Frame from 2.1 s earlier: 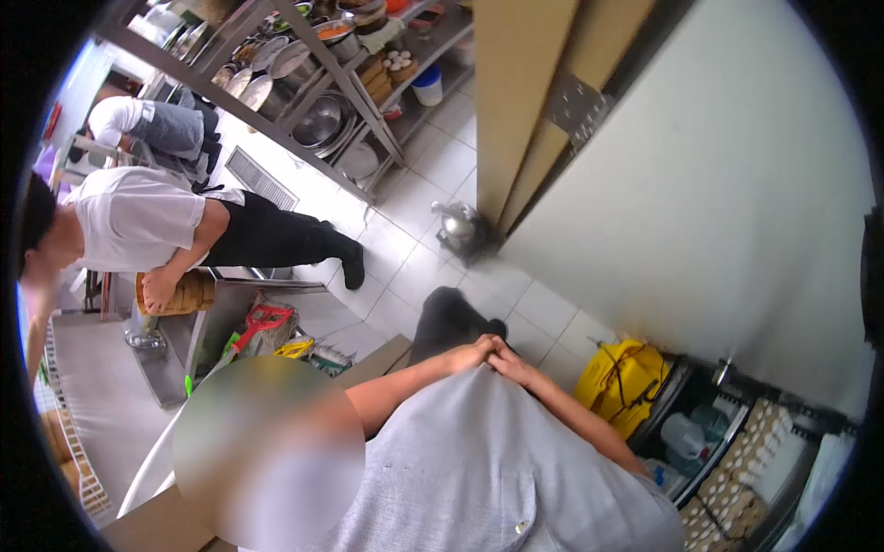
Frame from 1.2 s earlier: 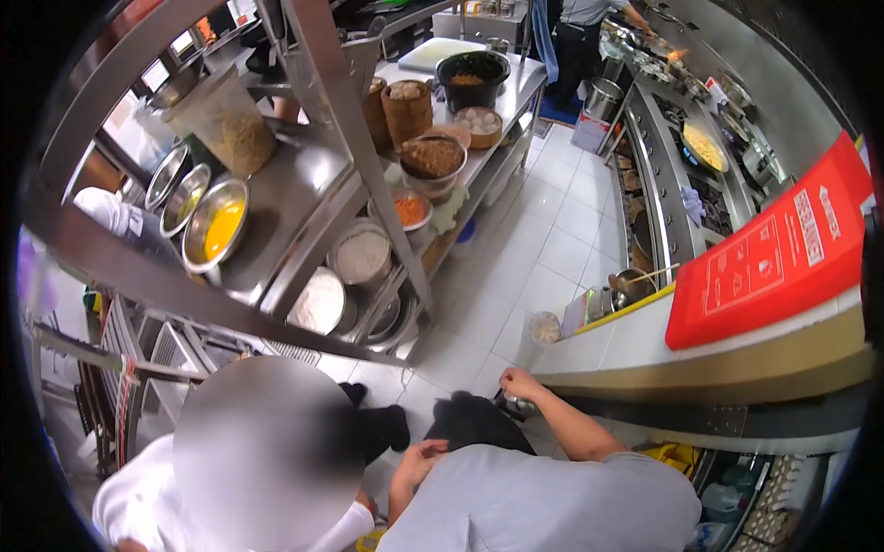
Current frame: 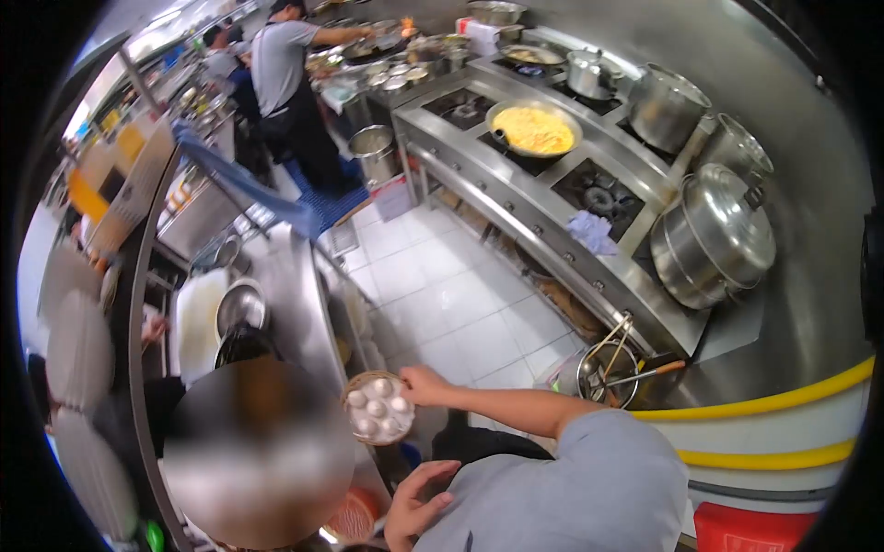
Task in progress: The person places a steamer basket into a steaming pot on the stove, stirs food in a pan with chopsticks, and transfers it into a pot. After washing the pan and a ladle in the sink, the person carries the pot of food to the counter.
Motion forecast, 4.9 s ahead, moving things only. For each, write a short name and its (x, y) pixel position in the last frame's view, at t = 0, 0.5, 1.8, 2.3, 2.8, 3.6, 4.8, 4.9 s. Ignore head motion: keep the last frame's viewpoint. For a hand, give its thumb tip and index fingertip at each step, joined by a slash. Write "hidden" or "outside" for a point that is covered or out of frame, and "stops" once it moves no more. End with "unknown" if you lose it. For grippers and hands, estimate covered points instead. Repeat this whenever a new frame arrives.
bamboo steamer basket with white buns: (378, 407) (577, 286) (752, 268) (704, 213) stops
large domed steel steamer lid: (729, 225) (729, 225) (729, 160) (734, 170) (733, 172) (720, 143) (725, 154) (725, 154)
long wooden chopsticks: hidden hidden hidden hidden hidden (609, 336) (738, 282) (738, 281)
left hand: (454, 497)/(454, 464) (603, 162)/(607, 157) (715, 108)/(714, 106) (722, 112)/(718, 107) (726, 117)/(727, 114) (712, 106)/(720, 108) (716, 113)/(721, 110) (717, 113)/(722, 110)
right hand: (400, 386)/(404, 382) (606, 302)/(609, 303) (770, 289)/(768, 296) (718, 223)/(718, 230) (705, 287)/(701, 292) (602, 333)/(607, 339) (743, 278)/(738, 280) (743, 275)/(738, 278)

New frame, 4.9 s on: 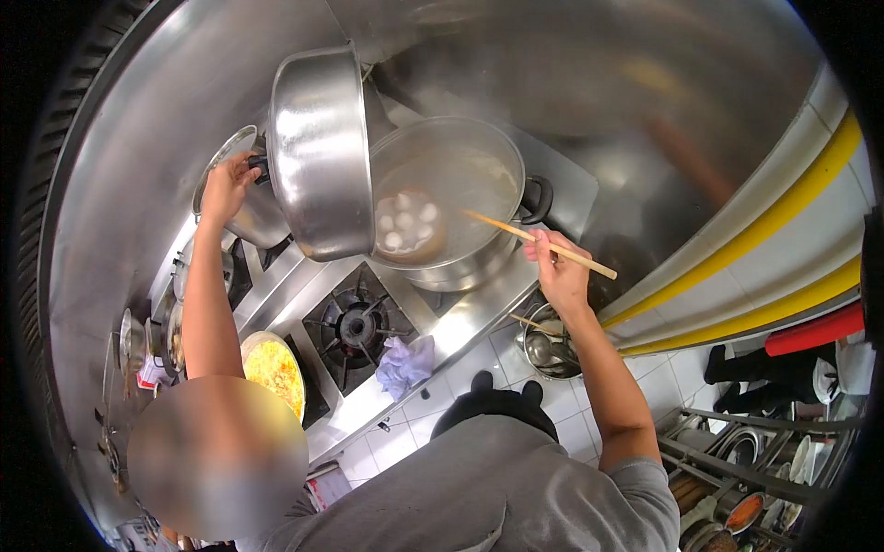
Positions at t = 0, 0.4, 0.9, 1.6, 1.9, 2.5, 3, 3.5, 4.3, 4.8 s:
large domed steel steamer lid: (320, 155) (327, 155) (324, 153) (324, 152) (325, 152) (350, 148) (354, 151) (431, 177) (386, 216) (386, 216)
long wooden chopsticks: (541, 244) (515, 269) (506, 272) (506, 275) (507, 280) (542, 256) (572, 206) (595, 373) (575, 364) (566, 360)
left hand: (256, 170)/(253, 155) (262, 169)/(261, 153) (262, 165)/(261, 149) (266, 161)/(267, 146) (270, 161)/(268, 146) (277, 155)/(276, 139) (275, 159)/(274, 141) (385, 115)/(392, 99) (447, 391)/(449, 370) (465, 551)/(472, 551)
right hand: (537, 235)/(533, 235) (506, 262)/(505, 256) (499, 268)/(499, 262) (498, 273)/(500, 262) (497, 277)/(500, 265) (525, 243)/(525, 241) (556, 195)/(553, 191) (604, 372)/(602, 374) (537, 388)/(540, 385) (573, 368)/(584, 363)

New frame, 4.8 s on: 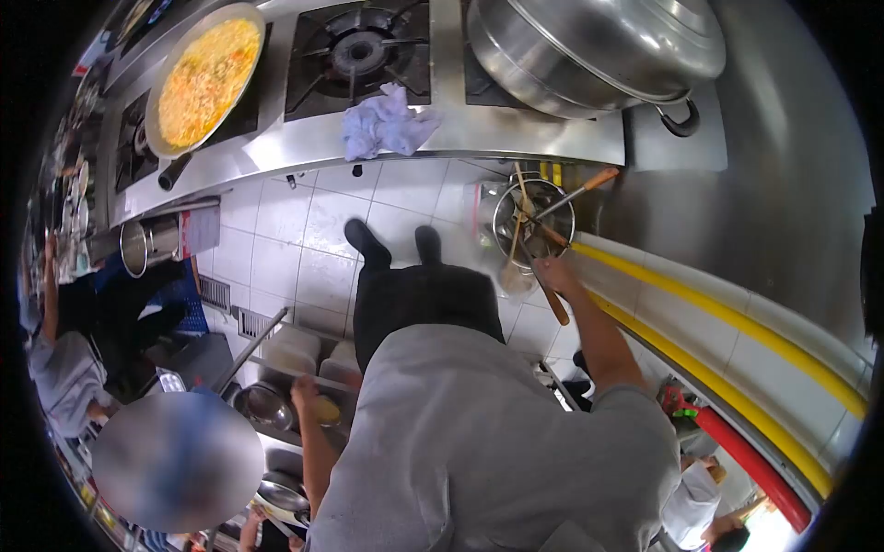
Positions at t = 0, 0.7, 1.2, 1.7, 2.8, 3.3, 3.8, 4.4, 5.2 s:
long wooden chopsticks: (532, 248) (387, 198) (194, 88) (158, 60) hidden (117, 49) (120, 66) (124, 59) (109, 77)
left hand: (305, 375)/(311, 378) (290, 318)/(288, 315) (273, 352)/(275, 350) (325, 351)/(330, 350) (368, 394)/(372, 392) (342, 381)/(346, 380) (311, 371)/(313, 367) (333, 371)/(337, 370) (338, 368)/(343, 367)
right hand: (534, 262)/(543, 265) (563, 284)/(553, 242) (211, 69)/(220, 61) (152, 42)/(158, 35) (112, 78)/(117, 70) unknown

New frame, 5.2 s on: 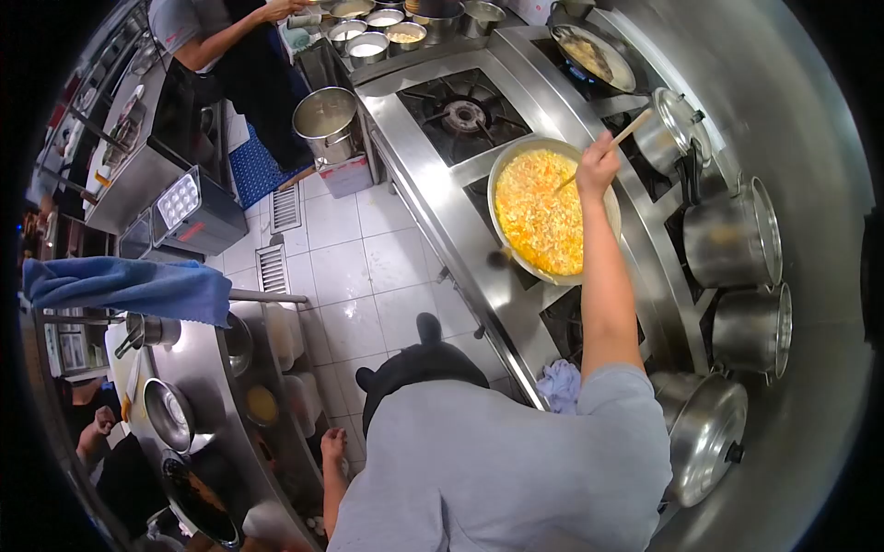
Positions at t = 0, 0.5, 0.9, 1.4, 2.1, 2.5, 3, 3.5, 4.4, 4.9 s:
long wooden chopsticks: (604, 150) (623, 159) (637, 179) (626, 183) (636, 227) (647, 227) (662, 215) (659, 201) (629, 205) (632, 208)
left hand: (341, 429)/(342, 429) (339, 430)/(340, 429) (341, 437)/(343, 438) (352, 322)/(351, 318) (491, 244)/(476, 233) (506, 275)/(483, 263) (403, 310)/(390, 313) (325, 395)/(326, 406) (321, 399)/(320, 404) (327, 394)/(325, 397)
right hand: (605, 134)/(591, 154) (640, 140)/(625, 160) (653, 172)/(638, 184) (636, 168)/(612, 186) (641, 211)/(620, 228) (653, 207)/(629, 225) (675, 196)/(646, 216) (667, 177)/(646, 204) (650, 184)/(638, 185) (655, 187)/(636, 202)

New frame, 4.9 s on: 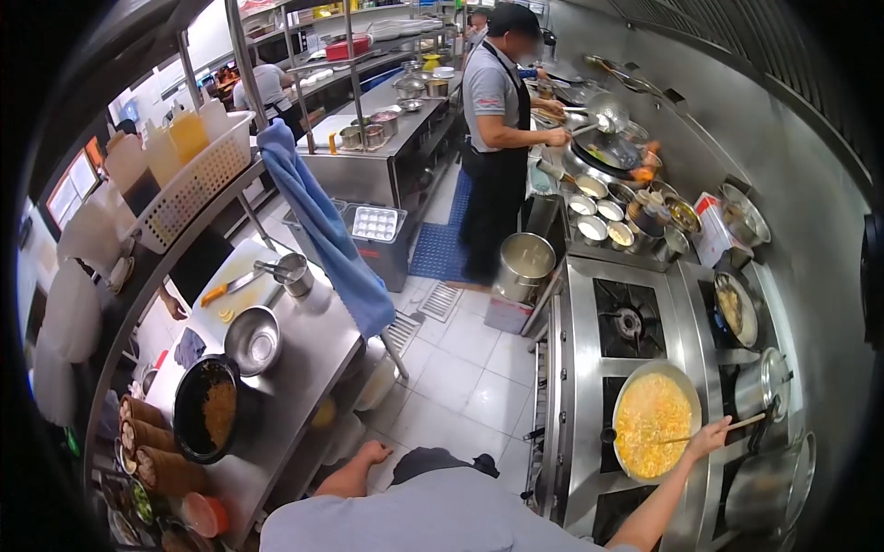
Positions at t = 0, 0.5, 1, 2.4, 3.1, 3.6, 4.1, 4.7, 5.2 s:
long wooden chopsticks: (711, 431) (713, 432) (714, 425) (709, 421) (716, 423) (729, 428) (675, 474) (621, 501) (642, 482)
left hand: (394, 450)/(387, 450) (402, 446)/(397, 448) (393, 452)/(386, 456) (398, 447)/(391, 450) (387, 456)/(381, 457) (390, 443)/(388, 447) (447, 438)/(446, 430) (604, 510)/(599, 507) (612, 468)/(616, 459)
right hand: (732, 418)/(716, 428) (732, 421)/(715, 432) (729, 412)/(713, 425) (719, 411)/(703, 426) (723, 411)/(705, 424) (735, 417)/(716, 428) (674, 462)/(672, 461) (594, 487)/(615, 484) outside

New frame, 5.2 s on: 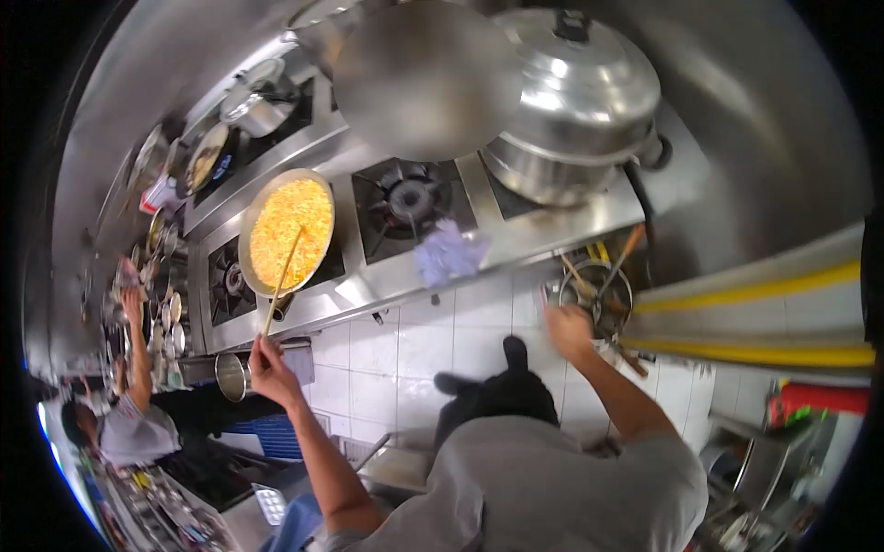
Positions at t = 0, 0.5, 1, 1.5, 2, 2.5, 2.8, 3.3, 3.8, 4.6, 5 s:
long wooden chopsticks: (282, 283) (268, 282) (254, 302) (248, 300) (225, 307) (224, 296) (229, 301) (214, 316) (215, 306) (217, 352) (215, 356)
steel ladle with wooden handle: (617, 348) (595, 329) (574, 377) (441, 363) (279, 19) outside (230, 7) (161, 270) (244, 324) (442, 289) (606, 364)
left hand: (264, 342)/(260, 336) (258, 303)/(258, 305) (250, 333)/(250, 333) (244, 325)/(244, 324) (224, 355)/(224, 352) (226, 345)/(226, 345) (231, 342)/(232, 340) (211, 331)/(216, 335) (204, 315)/(206, 314) (219, 371)/(226, 375) (214, 382)/(220, 385)
right hand: (552, 322)/(555, 321) (583, 334)/(590, 341) (573, 413)/(574, 410) (491, 480)/(489, 451) (317, 32)/(328, 28) outside outside (200, 212)/(201, 229) (294, 336)/(302, 322) (506, 356)/(509, 338) (614, 433)/(621, 427)

